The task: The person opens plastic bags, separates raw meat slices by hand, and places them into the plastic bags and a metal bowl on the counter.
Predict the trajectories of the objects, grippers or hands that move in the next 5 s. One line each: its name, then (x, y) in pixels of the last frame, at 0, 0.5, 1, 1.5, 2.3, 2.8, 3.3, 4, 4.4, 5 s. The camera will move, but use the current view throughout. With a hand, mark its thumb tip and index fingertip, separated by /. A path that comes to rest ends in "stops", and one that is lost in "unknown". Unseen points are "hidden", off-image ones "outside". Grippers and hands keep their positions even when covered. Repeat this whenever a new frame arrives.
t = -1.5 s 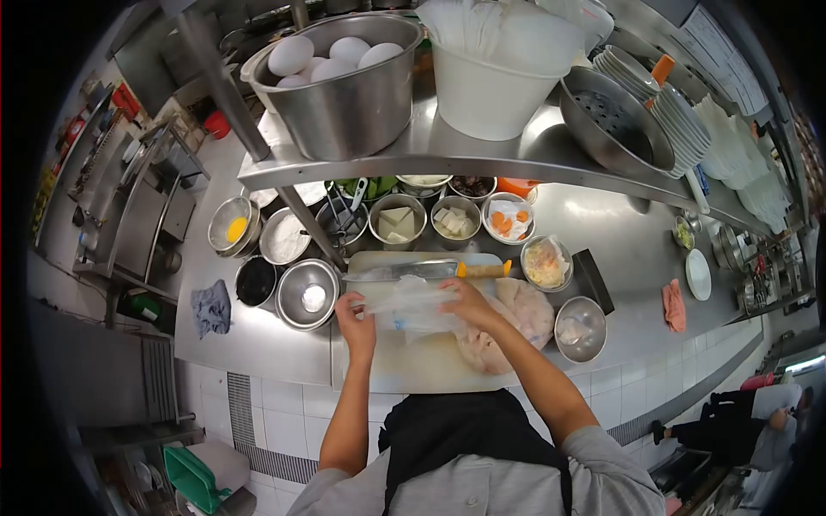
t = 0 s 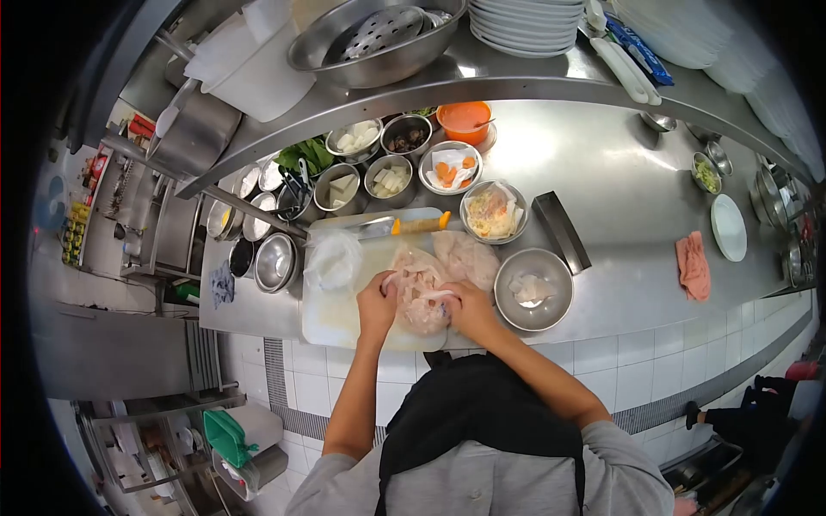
raw meat slice: hidden (397, 295) (389, 295) (400, 288) (383, 297) (360, 293) (360, 281) (343, 288) (343, 288) hidden
left hand: (389, 289)/(391, 272) (389, 298)/(396, 278) (400, 305)/(395, 280) (416, 298)/(405, 274) (390, 304)/(384, 284) (360, 282)/(361, 273) (367, 291)/(365, 271) (388, 295)/(391, 278) (380, 296)/(381, 286) (341, 305)/(338, 284)
right hand: (445, 303)/(440, 290) (438, 290)/(437, 282) (419, 290)/(419, 282) (418, 299)/(421, 281) (436, 300)/(441, 290) (401, 307)/(395, 286) (418, 284)/(414, 263) (435, 283)/(429, 275) (429, 290)/(424, 279) (412, 281)/(404, 271)

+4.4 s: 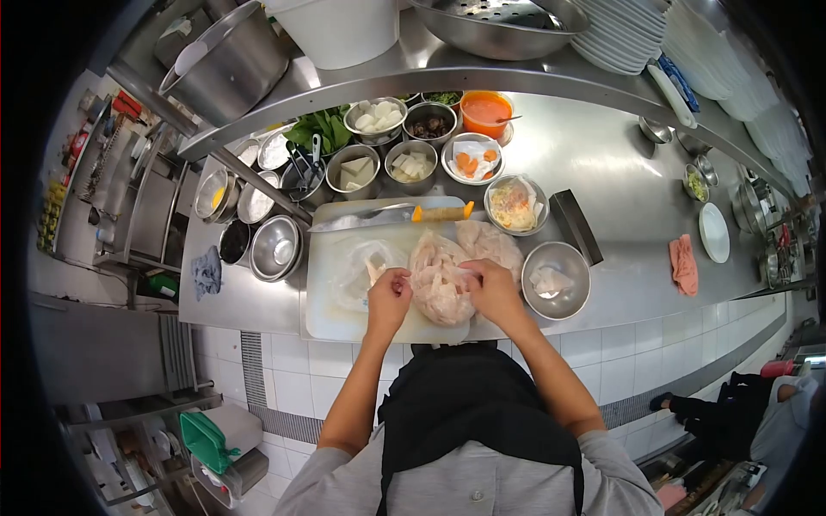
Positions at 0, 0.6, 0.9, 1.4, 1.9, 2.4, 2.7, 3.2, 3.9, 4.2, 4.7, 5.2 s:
raw meat slice: hidden hidden hidden (446, 274) (438, 280) (524, 276) (554, 276) (564, 270) (557, 269) stops
left hand: (407, 285)/(407, 274) (357, 295)/(354, 272) (367, 284)/(375, 266) (413, 300)/(406, 273) (432, 286)/(438, 277) (439, 298)/(438, 286) (446, 312)/(450, 287) (443, 292)/(437, 277) (437, 286)/(438, 270) (432, 286)/(432, 273) (434, 283)/(436, 272) (424, 280)/(425, 269)
right hand: (468, 277)/(462, 266) (448, 268)/(439, 257) (439, 300)/(433, 277) (438, 280)/(442, 279) (440, 286)/(441, 277) (531, 274)/(528, 267) (573, 274)/(567, 261) (585, 271)/(591, 257) (447, 290)/(453, 269) (452, 286)/(446, 281) (457, 286)/(451, 273) (457, 293)/(453, 284)

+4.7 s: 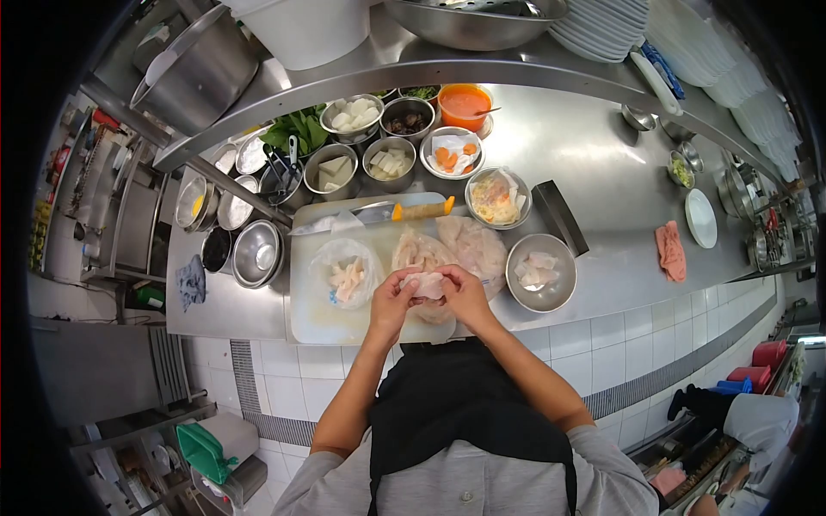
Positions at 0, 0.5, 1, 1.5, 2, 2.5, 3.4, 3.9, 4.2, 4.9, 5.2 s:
raw meat slice: (425, 285) (423, 284) (425, 288) (422, 285) (428, 281) (405, 274) (360, 286) (401, 296) (345, 283) hidden hidden
left hand: (417, 282)/(418, 271) (407, 280)/(407, 269) (406, 274)/(408, 268) (413, 276)/(416, 267) (420, 283)/(421, 267) (401, 277)/(399, 265) (367, 284)/(367, 281) (393, 299)/(391, 286) (341, 284)/(338, 273) (390, 296)/(389, 277) (412, 287)/(411, 263)
right hand: (440, 283)/(434, 271) (441, 291)/(435, 283) (446, 298)/(442, 291) (440, 302)/(438, 286) (441, 284)/(440, 271) (458, 296)/(457, 276) (450, 298)/(449, 280) (415, 290)/(408, 293) (433, 279)/(427, 275) (440, 293)/(434, 269) (434, 280)/(427, 262)

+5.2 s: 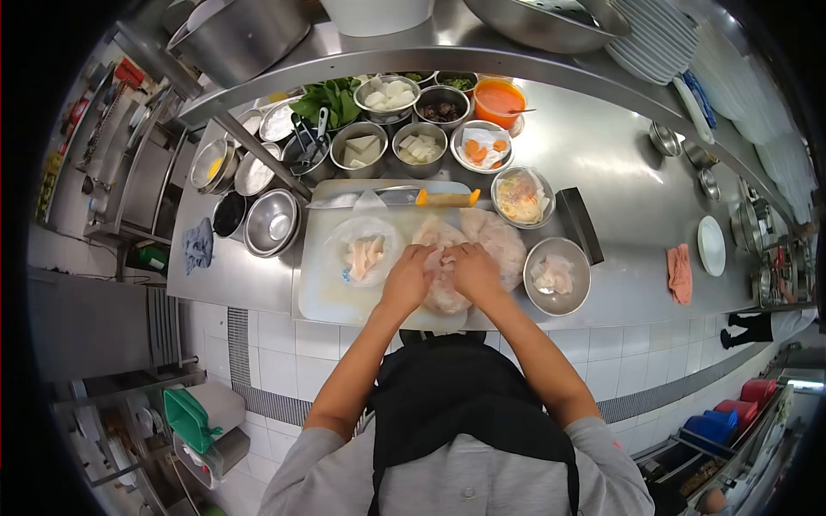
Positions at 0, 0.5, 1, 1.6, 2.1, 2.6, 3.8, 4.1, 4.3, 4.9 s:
raw meat slice: hidden hidden hidden hidden (450, 252) (446, 272) hidden hidden hidden hidden
raw meat slice: hidden hidden hidden hidden hidden hidden hidden (429, 246) (431, 257) (440, 259)
left hand: (430, 274)/(433, 249) (436, 274)/(429, 260) (432, 272)/(431, 265) (367, 260)/(365, 251) (402, 280)/(396, 256) (440, 282)/(442, 267) (428, 249)/(424, 235) (428, 252)/(429, 239) (434, 263)/(439, 250) (418, 252)/(423, 243)
right hand: (453, 270)/(447, 251) (483, 257)/(466, 254) (418, 247)/(410, 226) (452, 271)/(444, 253) (445, 262)/(445, 243) (449, 273)/(449, 268) (451, 279)/(450, 263) (458, 280)/(453, 263) (458, 272)/(457, 250) (455, 263)/(454, 248)

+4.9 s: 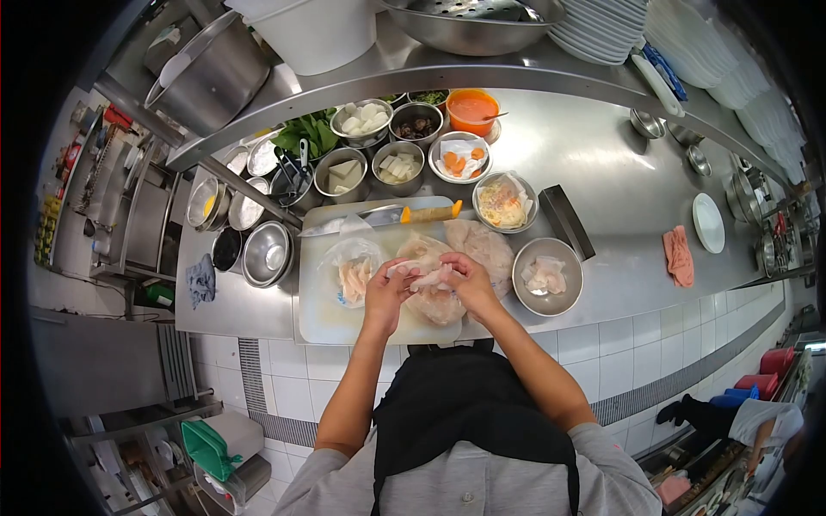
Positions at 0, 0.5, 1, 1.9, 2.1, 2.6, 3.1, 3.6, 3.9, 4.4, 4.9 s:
left hand: (403, 269)/(408, 260) (423, 283)/(421, 265) (418, 280)/(414, 259) (443, 295)/(443, 263) (434, 300)/(437, 279) (415, 296)/(413, 278) (407, 283)/(401, 267) (407, 276)/(404, 261) (414, 275)/(410, 253) (422, 273)/(423, 258) (422, 271)/(421, 263)
right hand: (440, 276)/(438, 261) (446, 276)/(437, 259) (450, 270)/(446, 258) (459, 298)/(465, 272) (462, 296)/(471, 270) (441, 290)/(440, 269) (444, 266)/(440, 262) (434, 274)/(437, 261) (444, 269)/(442, 271) (447, 262)/(433, 263) (438, 281)/(427, 260)

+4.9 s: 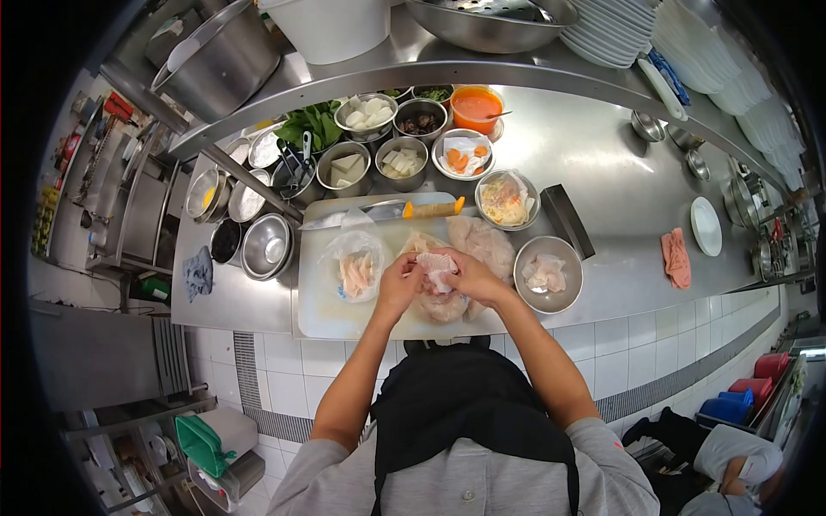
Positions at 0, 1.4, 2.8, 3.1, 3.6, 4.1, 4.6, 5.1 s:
raw meat slice: (438, 271) (403, 264) (406, 263) (412, 263) (407, 266) (413, 262) (419, 267) (428, 273)
left hand: (424, 266)/(424, 258) (387, 262)/(383, 253) (405, 265)/(395, 253) (406, 266)/(395, 253) (399, 265)/(390, 255) (408, 266)/(398, 253) (422, 270)/(413, 253) (427, 282)/(423, 263)
right hand: (440, 276)/(430, 255) (450, 266)/(440, 253) (436, 297)/(429, 289) (438, 295)/(440, 280) (437, 297)/(442, 270) (450, 280)/(432, 252) (425, 273)/(421, 253) (435, 276)/(437, 266)

